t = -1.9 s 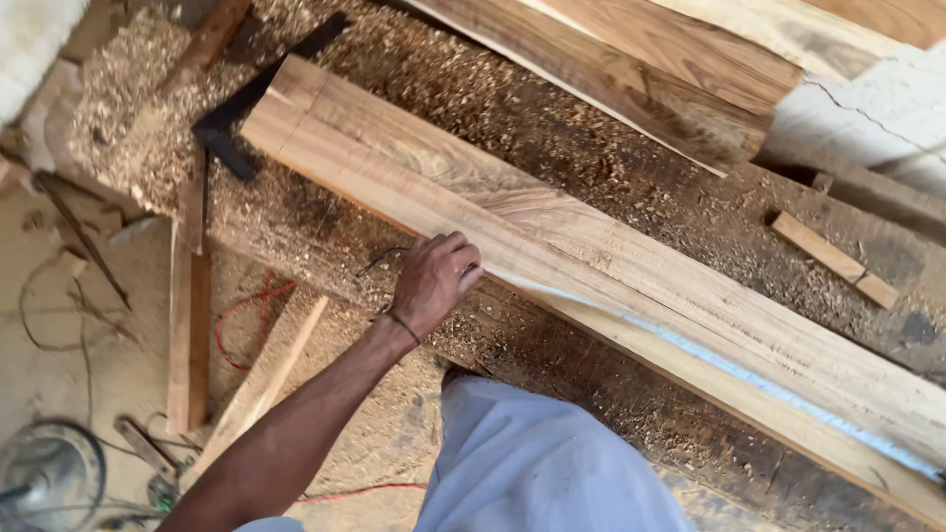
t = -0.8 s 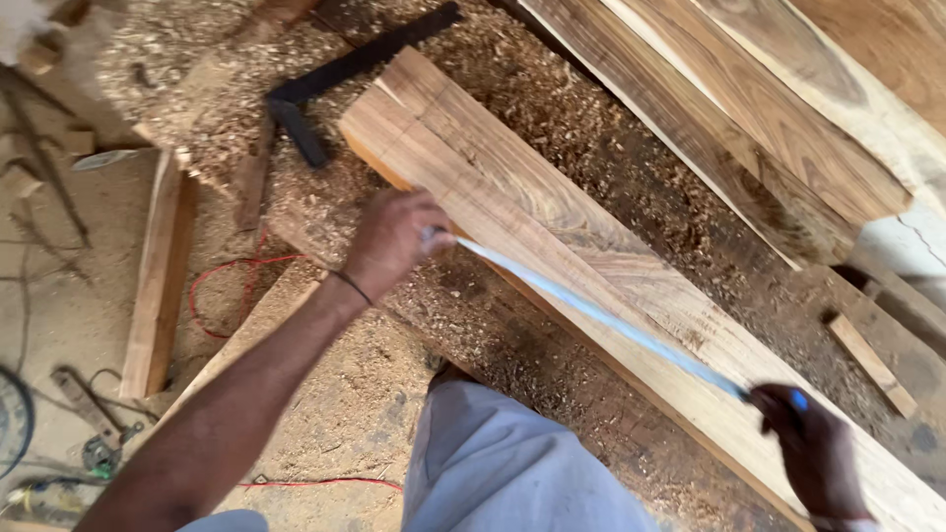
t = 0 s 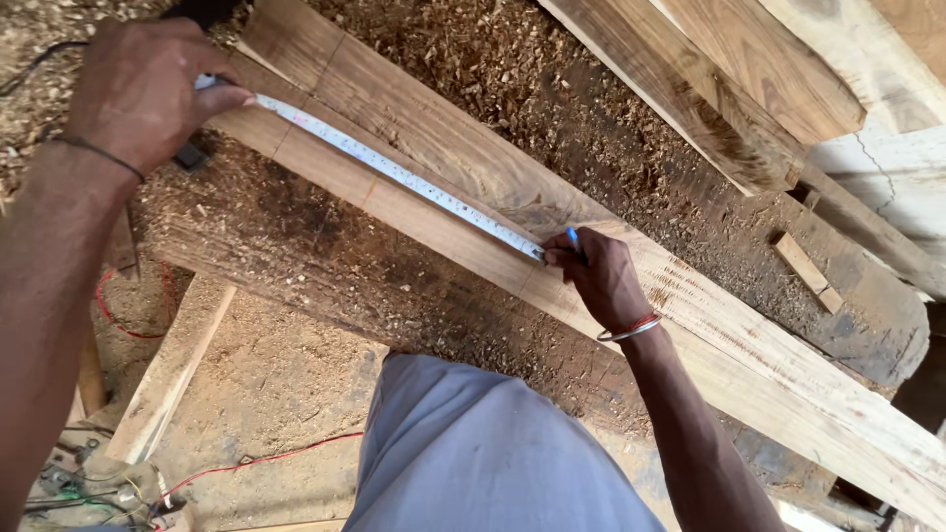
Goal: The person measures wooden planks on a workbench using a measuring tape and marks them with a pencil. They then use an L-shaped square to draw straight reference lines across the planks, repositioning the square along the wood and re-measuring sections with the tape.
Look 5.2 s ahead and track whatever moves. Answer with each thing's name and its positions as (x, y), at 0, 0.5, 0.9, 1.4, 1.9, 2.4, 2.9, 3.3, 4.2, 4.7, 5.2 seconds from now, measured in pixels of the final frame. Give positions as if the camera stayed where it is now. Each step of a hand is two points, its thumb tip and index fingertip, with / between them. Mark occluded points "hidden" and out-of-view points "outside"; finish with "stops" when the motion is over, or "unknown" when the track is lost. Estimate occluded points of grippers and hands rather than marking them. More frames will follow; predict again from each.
measuring tape with white blade: (384, 166) (385, 168) (393, 165) (413, 167) (416, 168) (415, 168) (414, 169) (376, 164) (467, 269) (538, 333) (574, 341)
blue-capped marking pencil: (573, 239) (576, 247) (581, 241) (588, 240) (591, 239) (589, 239) (587, 238) (556, 240) (629, 346) (680, 385) (703, 379)
left hand: (242, 109)/(221, 94) (243, 108)/(218, 97) (254, 101)/(239, 81) (261, 96)/(242, 77) (262, 98)/(245, 82) (262, 99)/(248, 84) (260, 98)/(247, 85) (236, 98)/(226, 81) (317, 213)/(307, 195) (415, 296)/(407, 277) (471, 313)/(463, 296)
right hand: (559, 252)/(552, 247) (555, 253)/(551, 252) (560, 253)/(554, 248) (568, 250)/(563, 248) (572, 249)/(567, 245) (569, 249)/(566, 247) (566, 250)/(564, 247) (556, 238)/(541, 252) (628, 355)/(625, 346) (674, 386)/(665, 382) (692, 382)/(678, 376)

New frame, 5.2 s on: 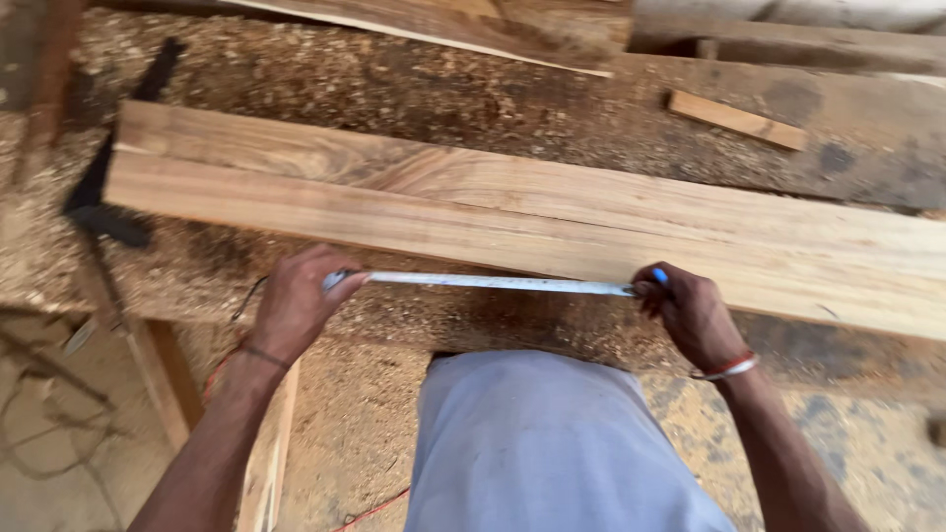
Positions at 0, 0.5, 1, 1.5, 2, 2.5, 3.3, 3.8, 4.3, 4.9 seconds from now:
measuring tape with white blade: (485, 281) (524, 244) (544, 227) (532, 223) (544, 226) (543, 227) (539, 229) (523, 231) (533, 230) (522, 229)
blue-capped marking pencil: (661, 278) (720, 256) (744, 239) (745, 232) (743, 237) (738, 236) (736, 239) (722, 244) (730, 242) (710, 240)
left hand: (364, 283)/(358, 272) (385, 230)/(376, 227) (403, 218)/(392, 210) (397, 219)/(386, 213) (403, 214)/(390, 209) (403, 219)/(390, 213) (403, 221)/(389, 214) (396, 226)/(382, 217) stops
right hand: (649, 285)/(635, 285) (695, 261)/(684, 262) (716, 242)/(707, 245) (720, 237)/(710, 238) (715, 239)/(706, 242) (710, 239)/(701, 242) (707, 242)/(699, 244) (699, 247)/(691, 250) (705, 247)/(697, 249) (686, 245)/(679, 247)

